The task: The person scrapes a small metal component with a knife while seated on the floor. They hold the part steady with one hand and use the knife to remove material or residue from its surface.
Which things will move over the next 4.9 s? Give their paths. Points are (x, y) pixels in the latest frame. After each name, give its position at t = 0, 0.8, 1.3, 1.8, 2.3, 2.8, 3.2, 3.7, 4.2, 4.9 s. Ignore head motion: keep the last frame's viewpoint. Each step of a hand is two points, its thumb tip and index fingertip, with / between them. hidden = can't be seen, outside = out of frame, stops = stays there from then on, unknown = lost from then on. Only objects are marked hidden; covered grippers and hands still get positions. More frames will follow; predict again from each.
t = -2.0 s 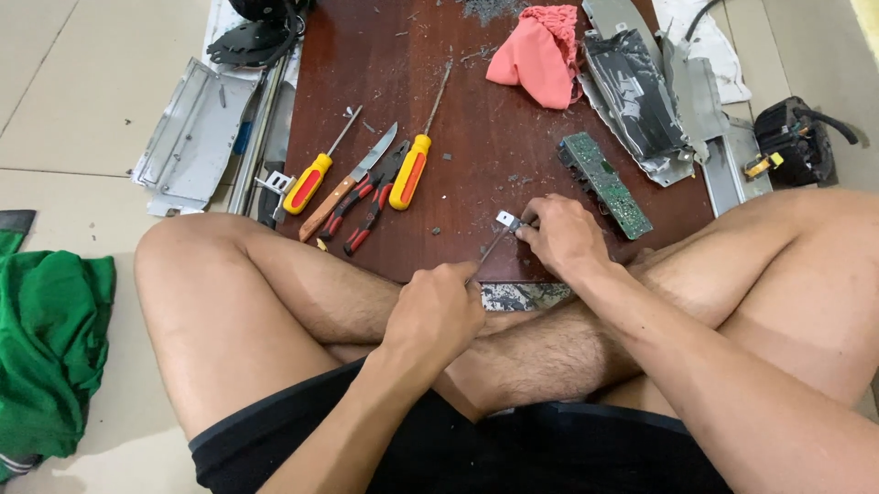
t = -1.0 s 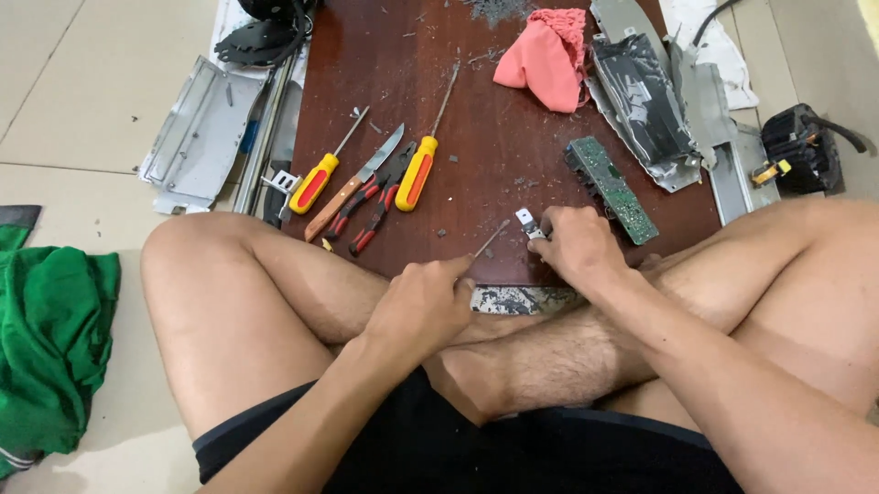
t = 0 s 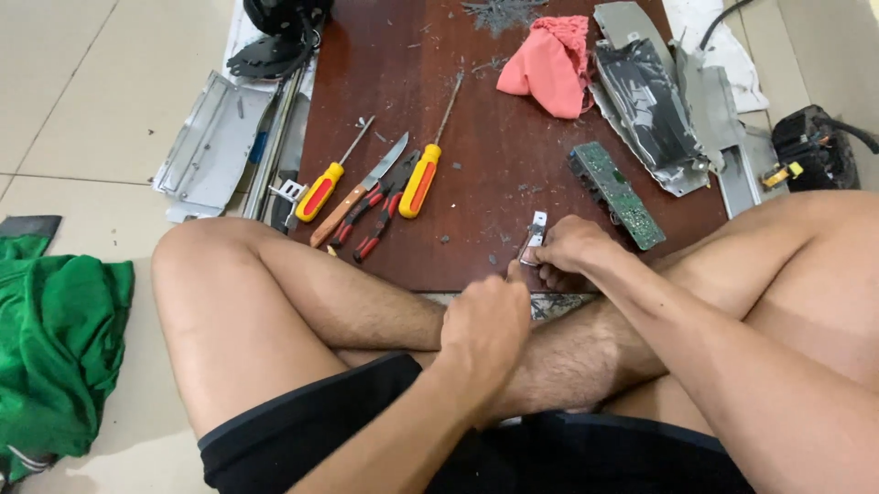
small flat metal bracket: (534, 237) (519, 234) (527, 236) (525, 236) (521, 236) (520, 239) (523, 233) (519, 239) (522, 235) (515, 239)
left hand: (508, 301)/(505, 274) (507, 306)/(504, 289) (511, 301)/(509, 277) (502, 302)/(503, 284) (497, 316)/(501, 280) (500, 299)/(503, 283) (504, 310)/(505, 276) (500, 301)/(502, 282) (502, 308)/(506, 276) (503, 300)/(502, 270)
right hand: (525, 264)/(541, 269) (509, 255)/(533, 256) (518, 258)/(532, 263) (511, 262)/(527, 261) (515, 257)/(532, 256) (516, 262)/(531, 262) (514, 266)/(525, 263) (516, 265)/(525, 264) (517, 258)/(529, 266) (509, 278)/(523, 272)

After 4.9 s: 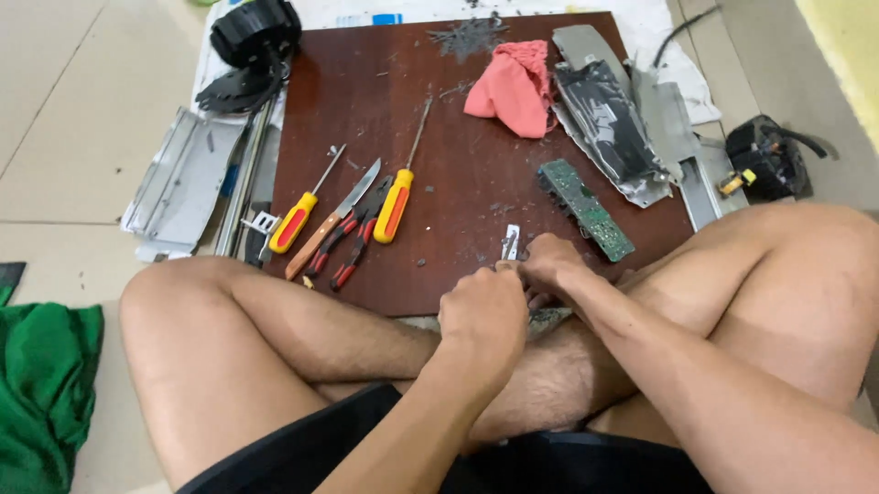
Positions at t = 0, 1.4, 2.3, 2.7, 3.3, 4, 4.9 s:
blue-handled screwdriver: hidden (508, 269) (510, 272) (508, 271) (504, 271) hidden (430, 254)
left hand: (498, 306)/(496, 276) (502, 310)/(502, 283) (499, 316)/(499, 290) (500, 307)/(501, 275) (501, 316)/(500, 287) (500, 315)/(506, 306) (430, 277)/(425, 261)
right hand: (504, 284)/(519, 279) (513, 267)/(526, 266) (515, 268)/(528, 265) (507, 266)/(527, 267) (502, 277)/(520, 274) (516, 266)/(533, 264) (516, 267)/(531, 257)

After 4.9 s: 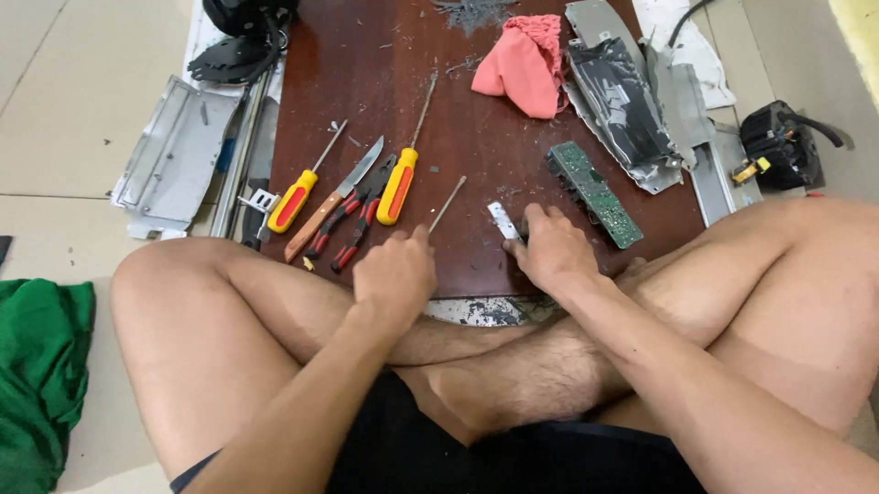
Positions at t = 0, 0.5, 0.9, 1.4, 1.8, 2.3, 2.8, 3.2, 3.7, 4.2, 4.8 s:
blue-handled screwdriver: (424, 237) (429, 231) (460, 209) stops
wooden-handled knife: (335, 198) (335, 198) (335, 198) (333, 176) (389, 191) (489, 217) (490, 226) (489, 217) (505, 230) (501, 226) (457, 236)
left hand: (424, 256)/(418, 239) (427, 237)/(409, 229) (398, 187)/(382, 168) (329, 185)/(318, 181) (370, 154)/(363, 155) (465, 223)/(453, 227) (476, 230)/(460, 242) (466, 219)/(450, 231) (482, 232)/(467, 243) (482, 230)/(466, 240) (456, 222)/(447, 234)

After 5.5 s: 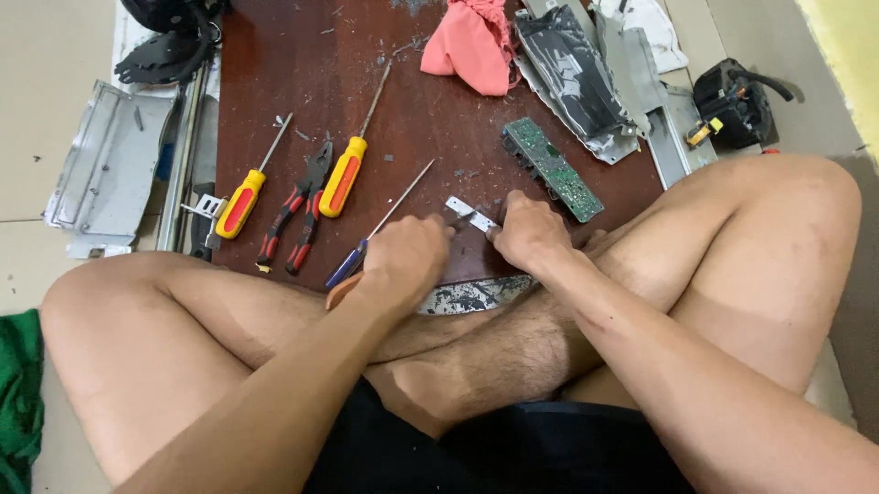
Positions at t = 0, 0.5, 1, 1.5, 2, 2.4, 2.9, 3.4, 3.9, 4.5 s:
wooden-handled knife: (439, 233) (427, 213) (442, 220) (444, 221) (451, 223) (451, 224) (441, 211) (432, 217) (432, 214) (440, 215)
left hand: (445, 232)/(429, 242) (427, 216)/(418, 222) (443, 222)/(434, 231) (445, 223)/(440, 234) (447, 229)/(444, 232) (454, 229)/(438, 242) (436, 216)/(429, 235) (425, 224)/(419, 238) (432, 217)/(420, 234) (441, 221)/(437, 234)
right hand: (495, 227)/(512, 219) (490, 238)/(496, 219) (494, 234)/(496, 224) (493, 233)/(494, 228) (491, 235)/(494, 227) (490, 234)/(491, 228) (489, 236)/(493, 224) (485, 236)/(492, 221) (481, 216)/(476, 214) (480, 216)/(478, 219)

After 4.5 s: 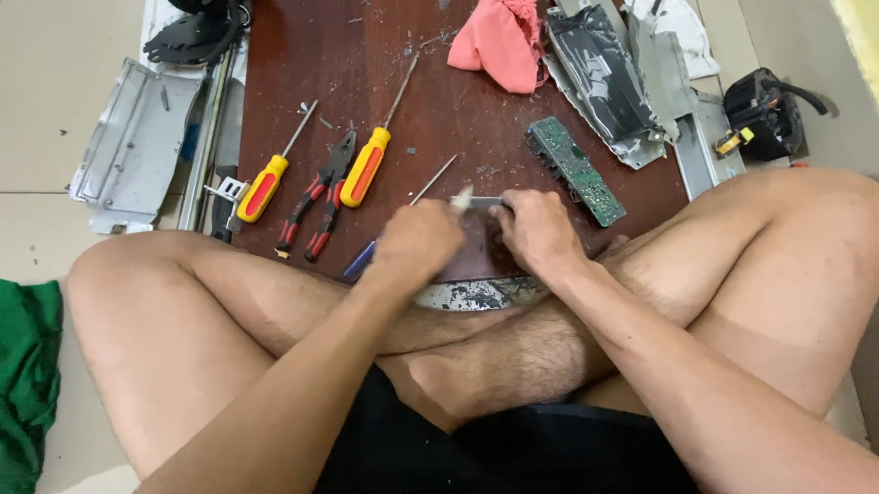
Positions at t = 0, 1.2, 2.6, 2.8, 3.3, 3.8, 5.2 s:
small flat metal bracket: (481, 202) (487, 214) (493, 216) (495, 218) (501, 215) (493, 223) (475, 218)
wooden-handled knife: (453, 211) (458, 225) (471, 230) (465, 231) (461, 217) (461, 211) (436, 201)
left hand: (455, 217)/(449, 230) (454, 234)/(445, 254) (470, 244)/(464, 257) (468, 236)/(452, 254) (459, 225)/(450, 241) (461, 216)/(448, 226) (439, 207)/(423, 210)
right hand: (494, 214)/(491, 217) (507, 209)/(494, 232) (518, 210)/(505, 229) (521, 212)/(507, 232) (535, 215)/(524, 224) (514, 223)/(517, 232) (494, 230)/(493, 226)

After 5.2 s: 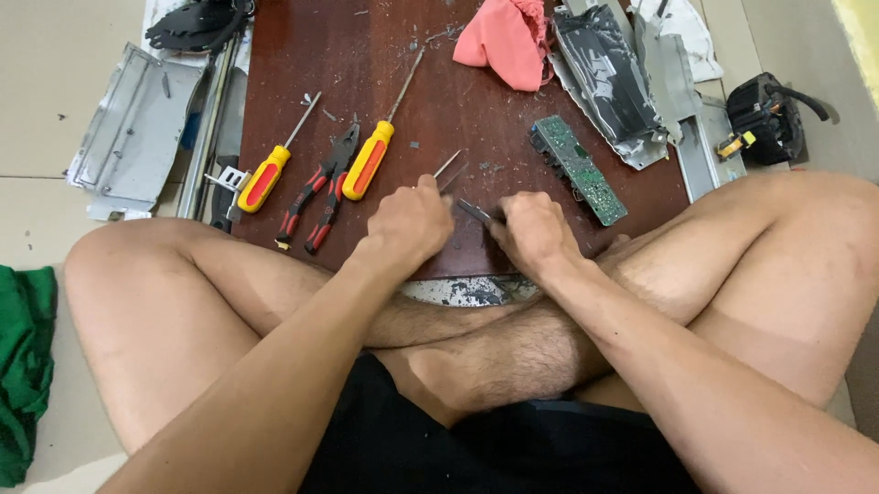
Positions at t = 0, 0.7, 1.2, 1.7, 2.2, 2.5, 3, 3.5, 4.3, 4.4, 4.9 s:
wooden-handled knife: (439, 195) (449, 213) (453, 230) (446, 211) (454, 221) (449, 218) (449, 221) (443, 227) (441, 210) (451, 211) (457, 221)
left hand: (442, 200)/(426, 203) (444, 217)/(436, 225) (462, 222)/(466, 236) (436, 219)/(433, 223) (453, 221)/(448, 230) (445, 220)/(438, 232) (442, 232)/(429, 234) (434, 229)/(422, 228) (436, 210)/(433, 220) (449, 214)/(433, 220) (452, 225)/(438, 238)

